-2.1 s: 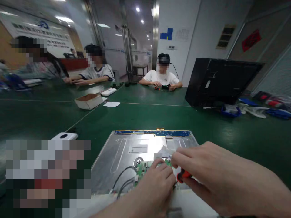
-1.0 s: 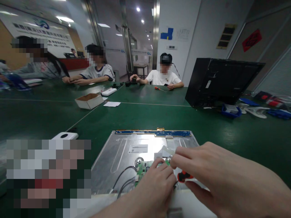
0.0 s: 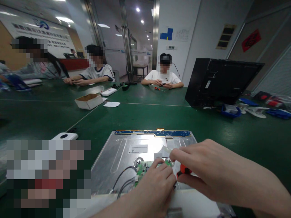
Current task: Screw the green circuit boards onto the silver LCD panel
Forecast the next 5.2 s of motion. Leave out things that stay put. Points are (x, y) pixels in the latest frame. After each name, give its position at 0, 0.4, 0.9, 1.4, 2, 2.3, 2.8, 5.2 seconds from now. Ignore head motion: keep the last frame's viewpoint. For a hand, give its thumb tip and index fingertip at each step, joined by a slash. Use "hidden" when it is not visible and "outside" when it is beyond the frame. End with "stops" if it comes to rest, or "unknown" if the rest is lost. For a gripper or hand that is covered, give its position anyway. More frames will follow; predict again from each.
right hand: (183, 174)/(180, 173) (191, 178)/(180, 179) (187, 177)/(178, 175) (184, 179)/(178, 176) (184, 175)/(181, 175) (189, 174)/(179, 177) (185, 178)/(180, 179) (181, 177)/(179, 175)

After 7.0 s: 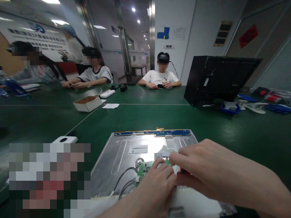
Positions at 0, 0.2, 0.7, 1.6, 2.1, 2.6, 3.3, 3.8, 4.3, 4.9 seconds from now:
right hand: (180, 177)/(176, 173) (179, 174)/(179, 173) (179, 175)/(176, 171) (179, 173)/(176, 170) (183, 181)/(177, 179) (181, 173)/(179, 173) (183, 178)/(179, 180) (179, 172)/(177, 171) (181, 177)/(171, 169) (183, 178)/(174, 179)

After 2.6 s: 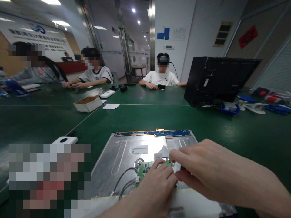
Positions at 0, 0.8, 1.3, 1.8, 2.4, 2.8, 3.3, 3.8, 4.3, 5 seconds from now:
right hand: (181, 174)/(179, 174) (184, 179)/(179, 180) (179, 172)/(177, 171) (181, 177)/(172, 169) (184, 179)/(175, 180) (180, 174)/(178, 177) (180, 171)/(178, 170) (180, 175)/(178, 172) (182, 182)/(176, 177) (182, 180)/(178, 176)

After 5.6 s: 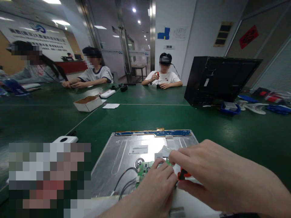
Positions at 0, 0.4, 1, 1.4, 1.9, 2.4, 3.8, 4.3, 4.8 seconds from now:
right hand: (182, 180)/(179, 176) (183, 175)/(180, 175) (183, 176)/(180, 174) (179, 172)/(180, 171) (181, 175)/(178, 172) (181, 177)/(178, 173) (186, 179)/(179, 178) (181, 174)/(181, 173) (182, 175)/(179, 172)

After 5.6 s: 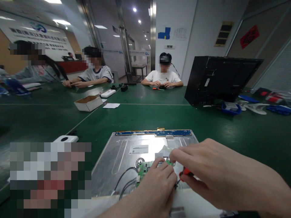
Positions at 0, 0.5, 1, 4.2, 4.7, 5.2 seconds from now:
left hand: (176, 195)/(181, 187) (177, 193)/(182, 186) (176, 191)/(181, 185) (175, 188)/(181, 180) (175, 186)/(180, 182) (176, 187)/(178, 181)

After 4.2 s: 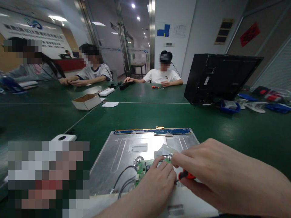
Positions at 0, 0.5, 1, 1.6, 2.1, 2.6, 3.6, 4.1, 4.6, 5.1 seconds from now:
orange and black screwdriver: (185, 176) (185, 176) (184, 175) (184, 176) (184, 176) (186, 172) (188, 172) (191, 168) (214, 155) (265, 189)
left hand: (174, 186)/(180, 179) (175, 184)/(179, 180) (175, 185)/(177, 180) (174, 184)/(178, 181) (175, 186)/(178, 181) (174, 187)/(179, 180) (174, 190)/(179, 181) (174, 188)/(177, 184) (161, 167)/(163, 163) (103, 200)/(108, 179)
right hand: (186, 178)/(181, 179) (185, 177)/(178, 177) (186, 178)/(180, 177) (186, 179)/(179, 179) (188, 178)/(179, 180) (185, 176)/(180, 173) (188, 174)/(185, 176) (189, 170)/(189, 171) (205, 160)/(209, 157) (234, 179)/(256, 187)

